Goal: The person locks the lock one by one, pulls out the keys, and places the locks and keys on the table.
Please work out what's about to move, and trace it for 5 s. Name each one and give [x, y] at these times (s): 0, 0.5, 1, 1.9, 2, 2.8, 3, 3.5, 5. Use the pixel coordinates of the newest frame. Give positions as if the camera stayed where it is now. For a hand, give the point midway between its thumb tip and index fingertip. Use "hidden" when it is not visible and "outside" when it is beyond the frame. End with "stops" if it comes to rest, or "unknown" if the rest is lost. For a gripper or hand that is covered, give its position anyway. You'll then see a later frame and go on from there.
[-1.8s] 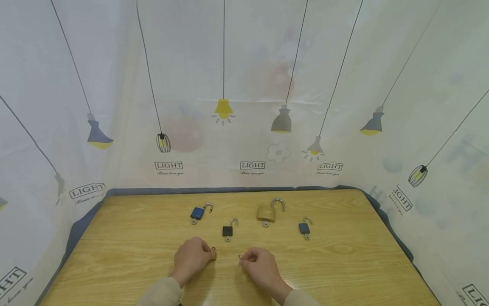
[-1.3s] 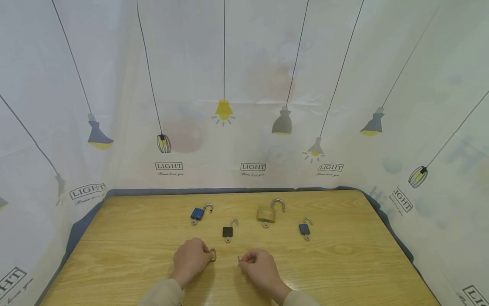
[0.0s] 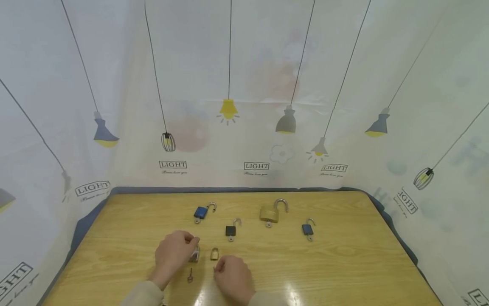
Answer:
left hand: [200, 235] [202, 235] [201, 236] [210, 236] [213, 235] [230, 228] [231, 230] [233, 231] [237, 229]
right hand: [218, 267] [218, 266] [216, 268] [239, 257] [245, 254] [273, 243] stops

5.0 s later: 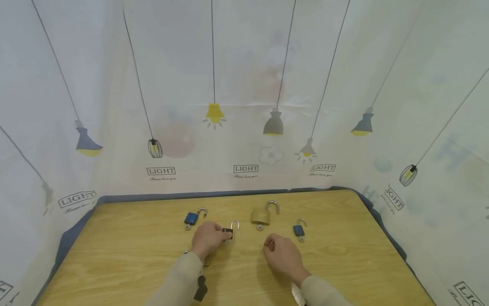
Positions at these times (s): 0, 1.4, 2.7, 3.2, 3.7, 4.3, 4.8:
black padlock: [228, 233] [242, 250] [244, 253] [244, 254] [243, 254] [242, 254] [238, 250]
silver key of the black padlock: [227, 242] [242, 262] [244, 264] [243, 266] [242, 265] [241, 265] [238, 261]
left hand: [228, 233] [243, 247] [247, 249] [247, 249] [245, 248] [245, 249] [241, 246]
right hand: [264, 243] [245, 231] [243, 235] [244, 237] [243, 239] [242, 238] [247, 236]

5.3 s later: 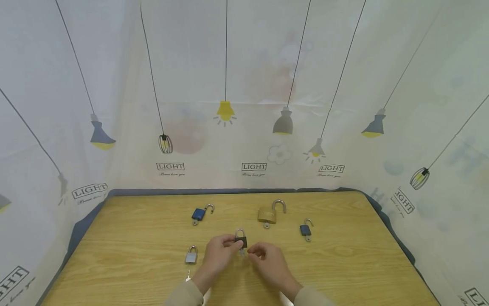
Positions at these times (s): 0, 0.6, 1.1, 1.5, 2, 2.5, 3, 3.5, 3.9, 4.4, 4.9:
black padlock: [241, 241] [241, 242] [241, 242] [242, 243] [242, 243] [242, 243] [241, 238] [231, 232] [229, 238] [230, 248] [232, 253]
left hand: [242, 236] [243, 237] [243, 237] [244, 238] [244, 237] [244, 237] [242, 232] [233, 228] [232, 233] [231, 241] [233, 247]
right hand: [248, 247] [245, 246] [245, 246] [246, 247] [245, 248] [245, 250] [246, 253] [247, 257] stops

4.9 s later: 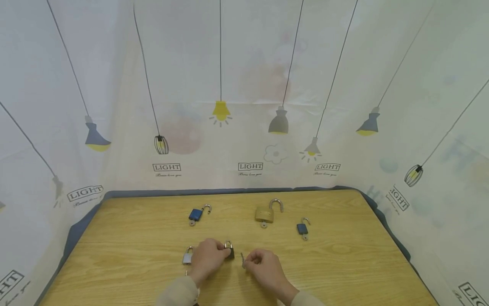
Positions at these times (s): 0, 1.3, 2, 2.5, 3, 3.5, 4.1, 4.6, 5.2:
silver key of the black padlock: [243, 259] [238, 264] [231, 268] [228, 269] stops
left hand: [231, 246] [228, 247] [216, 234] [211, 237] [211, 237] [210, 238] [209, 239] [207, 238] [200, 226]
right hand: [245, 258] [240, 263] [233, 268] [232, 268] [234, 268] [234, 269] [232, 268] [233, 265] [249, 252]

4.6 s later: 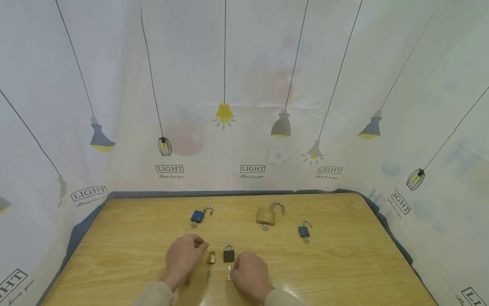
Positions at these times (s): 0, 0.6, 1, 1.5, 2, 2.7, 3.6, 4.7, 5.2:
larger blue padlock: [198, 216] [198, 216] [198, 216] [198, 216] [199, 215] [200, 217] [207, 218] [244, 242] [247, 247]
silver key of the blue padlock: [194, 224] [194, 224] hidden hidden hidden hidden hidden hidden [247, 259]
left hand: [209, 239] [202, 228] [199, 219] [199, 219] [201, 219] [202, 220] [211, 217] [246, 239] [250, 243]
right hand: [235, 267] [251, 254] [265, 246] [274, 244] [275, 246] [273, 245] [265, 245] [259, 223] [259, 223]

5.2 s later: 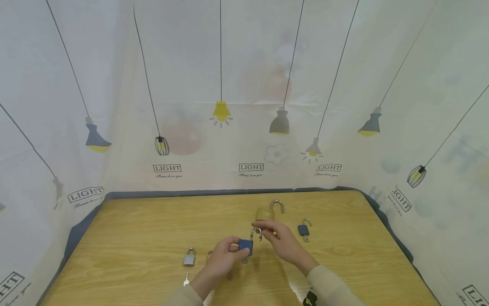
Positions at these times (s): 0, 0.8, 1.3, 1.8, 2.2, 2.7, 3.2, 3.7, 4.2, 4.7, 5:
larger blue padlock: [246, 247] [252, 250] [251, 252] [254, 252] [254, 252] [254, 255] [253, 255] [248, 249] [246, 245] stops
silver key of the blue padlock: [245, 259] [251, 264] [251, 264] [255, 266] [255, 266] [254, 268] [253, 269] [249, 261] [248, 258] stops
left hand: [249, 242] [254, 245] [256, 246] [257, 248] [258, 247] [258, 250] [257, 251] [252, 243] [249, 239] stops

